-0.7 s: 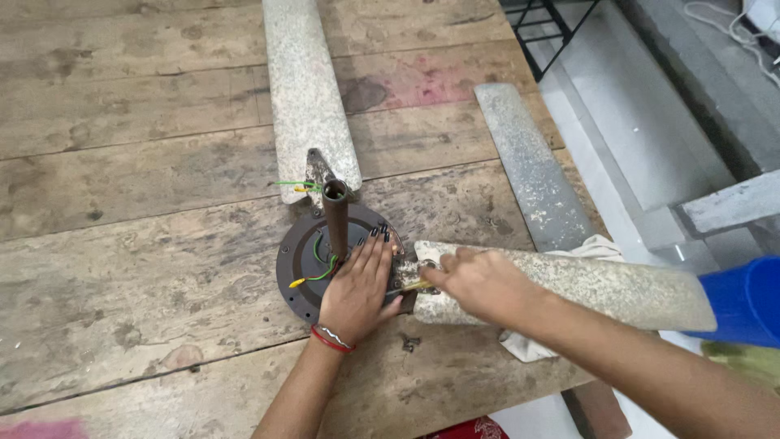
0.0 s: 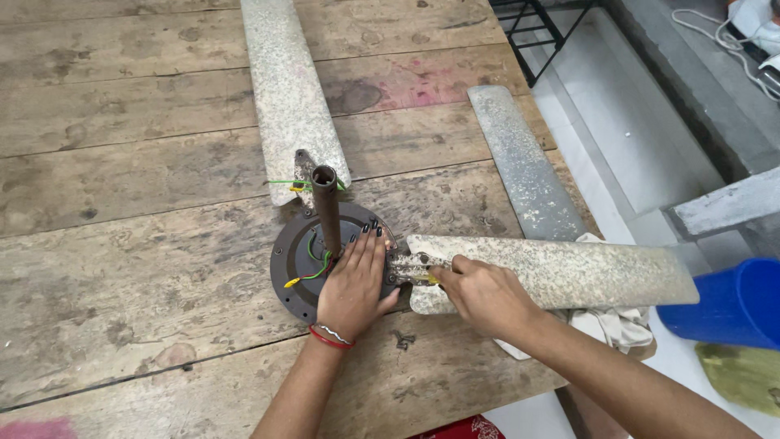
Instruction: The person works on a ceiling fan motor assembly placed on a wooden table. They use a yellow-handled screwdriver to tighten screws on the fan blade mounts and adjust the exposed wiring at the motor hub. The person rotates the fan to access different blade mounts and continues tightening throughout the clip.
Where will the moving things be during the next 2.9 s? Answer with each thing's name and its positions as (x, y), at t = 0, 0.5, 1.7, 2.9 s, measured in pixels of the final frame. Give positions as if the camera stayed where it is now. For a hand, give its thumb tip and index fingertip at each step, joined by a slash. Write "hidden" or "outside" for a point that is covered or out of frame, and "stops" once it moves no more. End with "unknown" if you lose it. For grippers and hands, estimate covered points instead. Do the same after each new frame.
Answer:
left hand: (401, 291)/(378, 233) (400, 290)/(378, 234) (339, 238)/(344, 240) (340, 235)/(343, 238)
right hand: (457, 281)/(436, 268) (450, 273)/(417, 269) (439, 266)/(421, 258) (429, 271)/(413, 265)

